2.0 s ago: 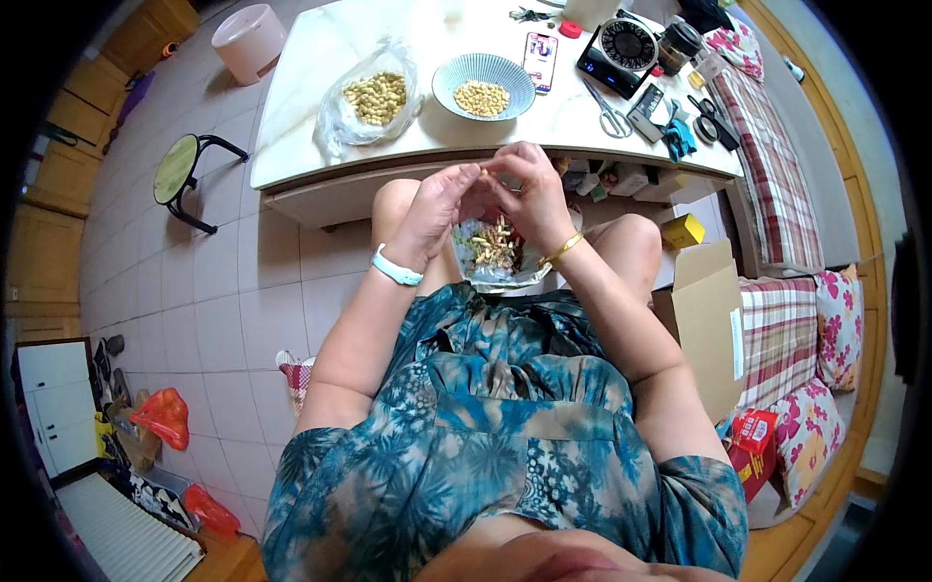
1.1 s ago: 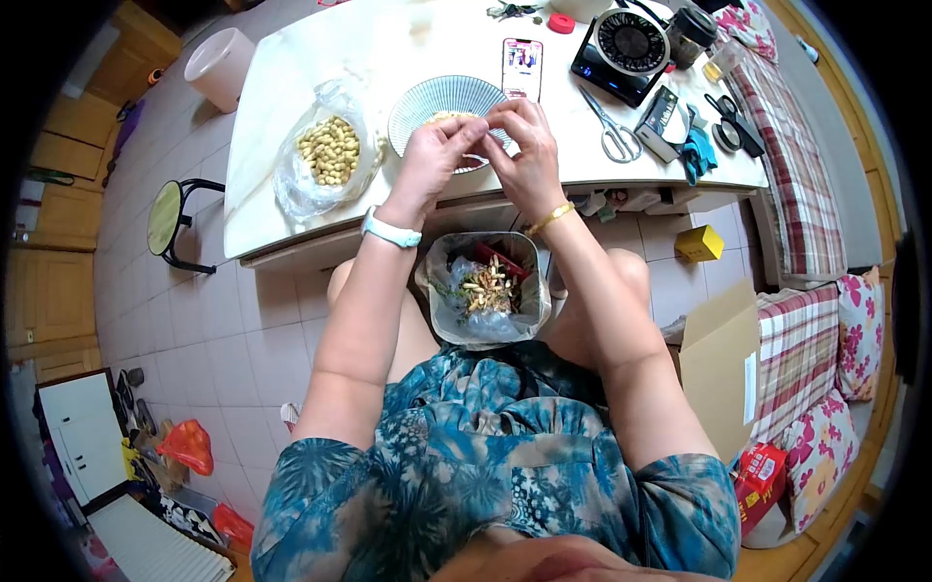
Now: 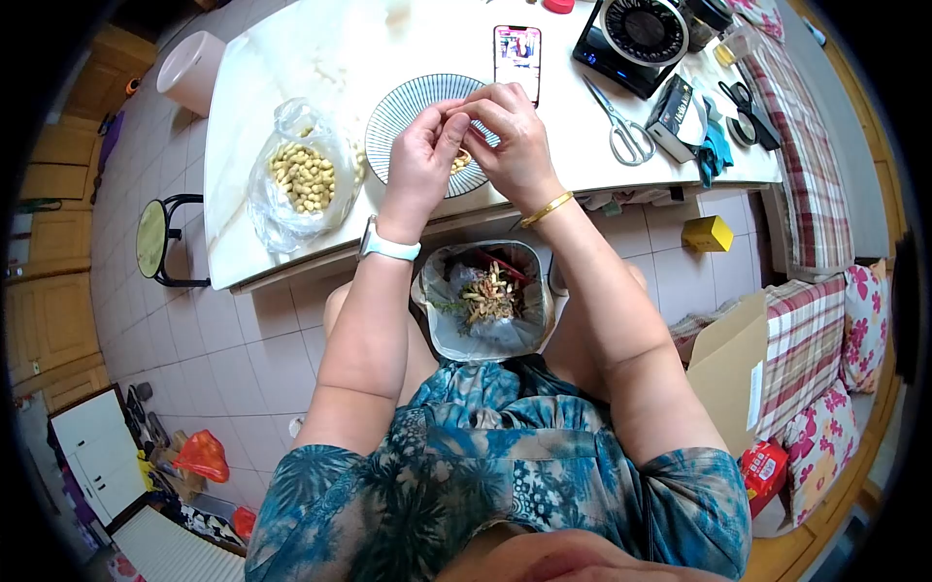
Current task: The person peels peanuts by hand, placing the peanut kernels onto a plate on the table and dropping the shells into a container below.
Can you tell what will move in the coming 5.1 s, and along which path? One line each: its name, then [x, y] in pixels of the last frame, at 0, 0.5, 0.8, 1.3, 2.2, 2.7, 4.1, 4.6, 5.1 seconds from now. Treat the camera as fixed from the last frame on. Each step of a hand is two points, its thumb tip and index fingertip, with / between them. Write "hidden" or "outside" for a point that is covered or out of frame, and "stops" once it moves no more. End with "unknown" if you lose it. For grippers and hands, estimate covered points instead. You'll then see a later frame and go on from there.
left hand: [468, 115]/[470, 109] [463, 121]/[465, 111] [456, 120]/[465, 115] [455, 120]/[464, 116] [452, 113]/[458, 93] [460, 113]/[469, 107] [432, 114]/[458, 112] [423, 105]/[446, 94] [427, 108]/[442, 94]
right hand: [462, 126]/[466, 114] [454, 138]/[455, 125] [454, 138]/[456, 127] [454, 135]/[460, 130] [466, 113]/[463, 97] [456, 133]/[465, 123] [440, 135]/[446, 127] stops

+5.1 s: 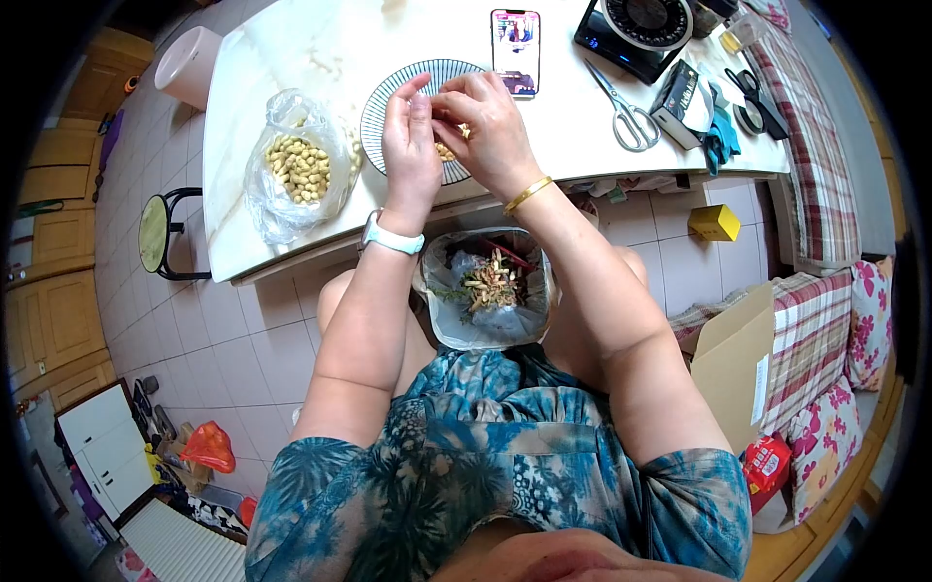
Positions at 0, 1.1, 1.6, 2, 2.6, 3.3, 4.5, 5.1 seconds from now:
peanut: hidden [432, 110] [435, 115] [426, 112] [408, 134] [455, 82] hidden [414, 120]
left hand: [420, 94]/[435, 79] [436, 110]/[442, 92] [430, 109]/[446, 97] [413, 107]/[440, 106] [403, 112]/[431, 99] [423, 121]/[440, 98] [387, 104]/[398, 109] [395, 112]/[428, 95]
right hand: [432, 120]/[440, 108] [438, 119]/[445, 108] [439, 125]/[446, 114] [434, 121]/[434, 111] [425, 140]/[419, 126] [454, 87]/[459, 82] [429, 246]/[434, 246] [430, 128]/[430, 122]

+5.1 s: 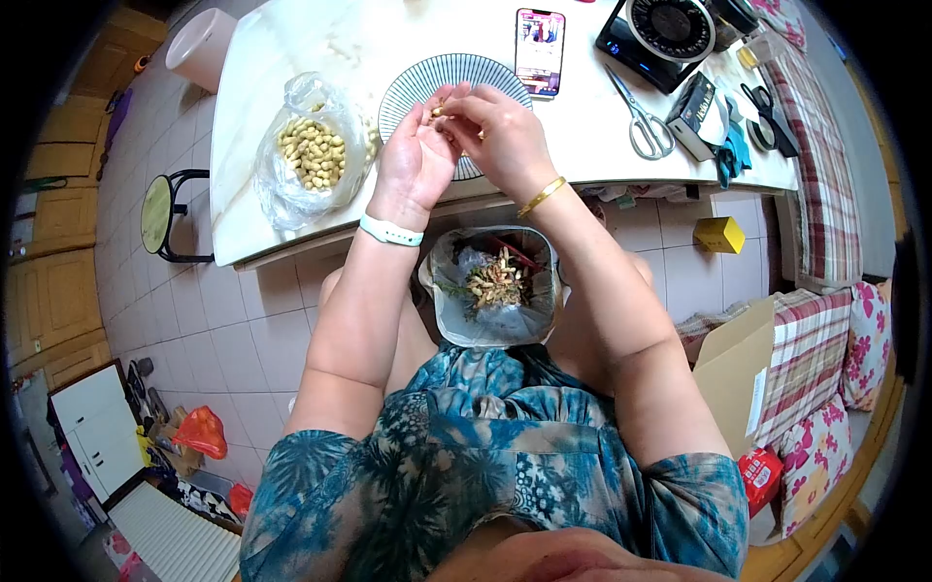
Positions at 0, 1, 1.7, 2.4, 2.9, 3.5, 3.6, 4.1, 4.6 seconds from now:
peanut: [437, 112] hidden [510, 289] hidden hidden hidden hidden hidden hidden
left hand: [417, 103]/[452, 88] [427, 107]/[451, 98] [543, 254]/[524, 284] [509, 290]/[518, 283] [511, 294]/[518, 278] [536, 285]/[534, 276] [534, 286]/[530, 277] [545, 282]/[543, 267] [433, 118]/[494, 126]
right hand: [453, 121]/[454, 115] [444, 128]/[437, 114] [519, 289]/[476, 286] [592, 495]/[575, 491] [667, 484]/[639, 476] [634, 491]/[613, 464] [636, 480]/[616, 446] [577, 481]/[562, 440] [445, 265]/[449, 244]

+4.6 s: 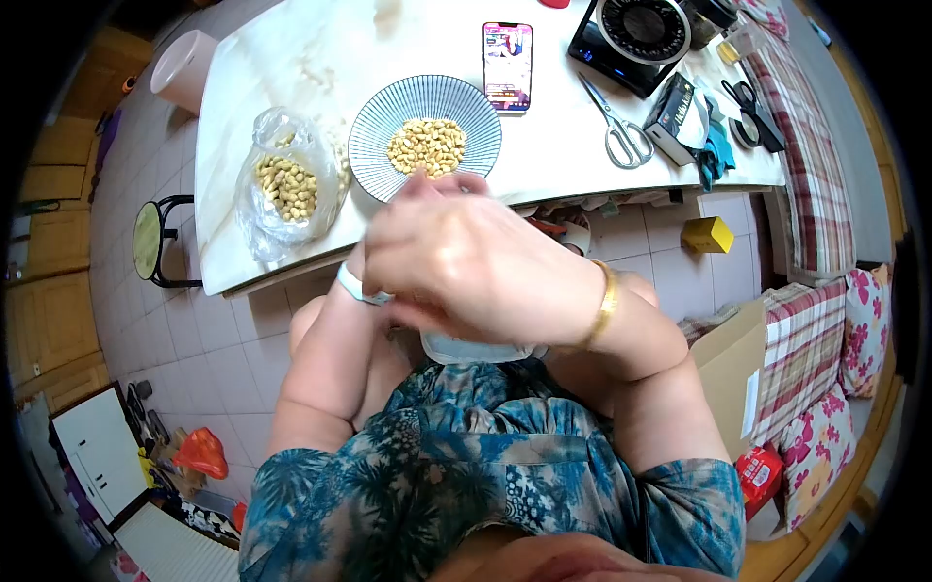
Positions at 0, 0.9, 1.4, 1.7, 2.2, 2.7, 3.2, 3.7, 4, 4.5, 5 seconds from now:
left hand: [394, 152]/[456, 153] [344, 129]/[405, 118] [367, 137]/[399, 133] [369, 138]/[401, 133] [378, 150]/[402, 137] [385, 150]/[399, 126] [383, 149]/[421, 137] [384, 164]/[432, 161] [491, 317]/[488, 306] [507, 295]/[521, 273] [433, 259]/[428, 244]
right hand: [403, 308]/[403, 289] [405, 166]/[405, 160] [408, 161]/[411, 157] [407, 170]/[411, 164] [399, 178]/[396, 166] [440, 293]/[447, 290] [427, 180]/[431, 168] [426, 185]/[429, 168] [523, 497]/[509, 485] [570, 569]/[530, 558] [533, 566]/[491, 522]

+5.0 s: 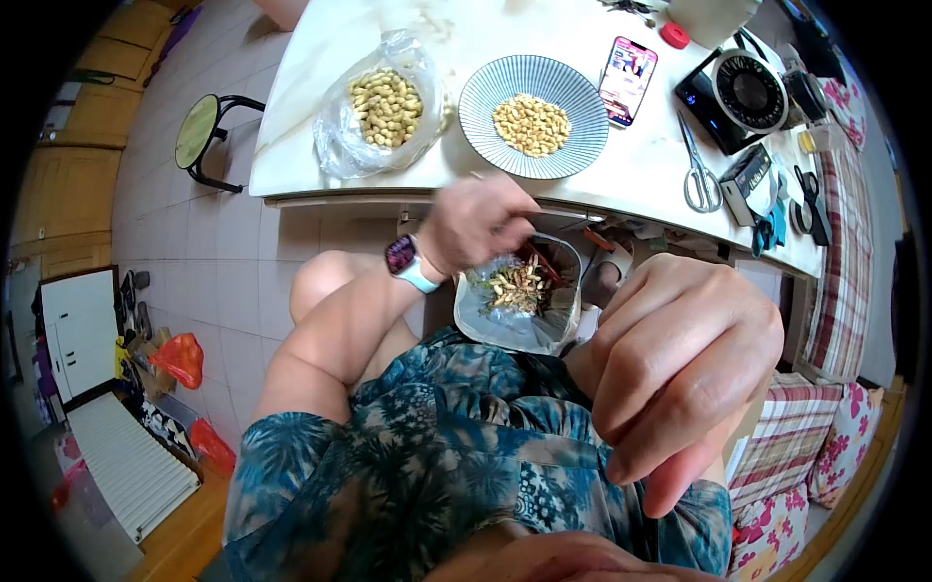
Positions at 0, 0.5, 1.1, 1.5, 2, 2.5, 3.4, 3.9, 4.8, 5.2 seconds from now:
left hand: [528, 221]/[531, 205] [399, 141]/[394, 132] [372, 135]/[359, 122] [363, 137]/[361, 119] [358, 121]/[349, 116] [476, 98]/[491, 90] [566, 90]/[572, 98] [565, 86]/[568, 92] [565, 74]/[584, 95] [543, 64]/[564, 102]
right hand: [651, 514]/[619, 465] [547, 486]/[531, 427] [528, 467]/[517, 411] [532, 471]/[521, 413] [511, 446]/[513, 397] [520, 124]/[520, 92] [567, 103]/[574, 100] [568, 99]/[573, 97] [539, 111]/[548, 103] [533, 110]/[538, 103]

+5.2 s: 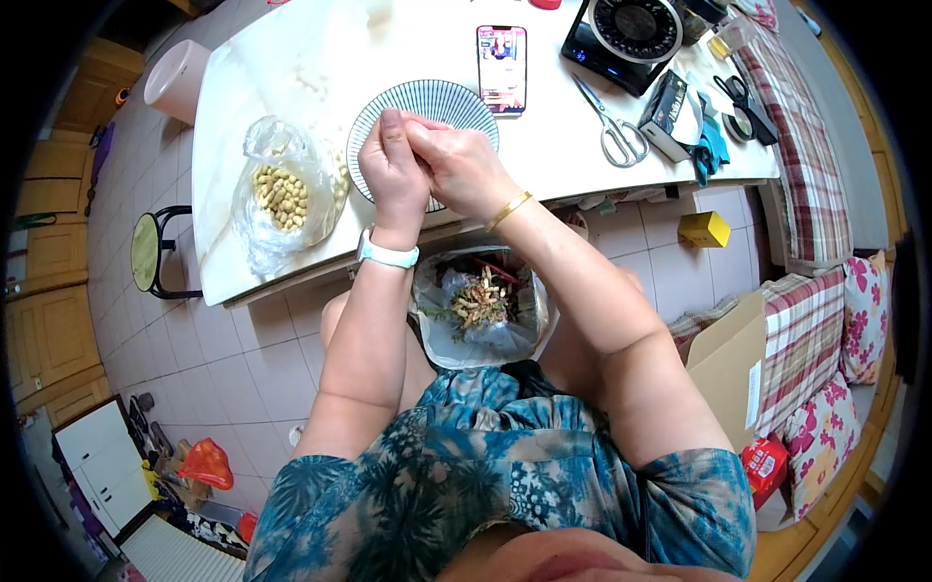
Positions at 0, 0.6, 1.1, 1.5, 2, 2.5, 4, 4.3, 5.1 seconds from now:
left hand: [388, 108]/[430, 131] [384, 109]/[428, 127] [410, 103]/[429, 97] [407, 106]/[421, 100] [410, 109]/[427, 105] [399, 112]/[420, 103] [396, 118]/[418, 110] stops
right hand: [404, 152]/[407, 142] [402, 150]/[404, 141] [421, 124]/[425, 114] [419, 123]/[419, 110] [421, 122]/[430, 117] [422, 122]/[418, 109] [420, 124]/[417, 113] [419, 129]/[416, 120] [426, 131]/[420, 124]

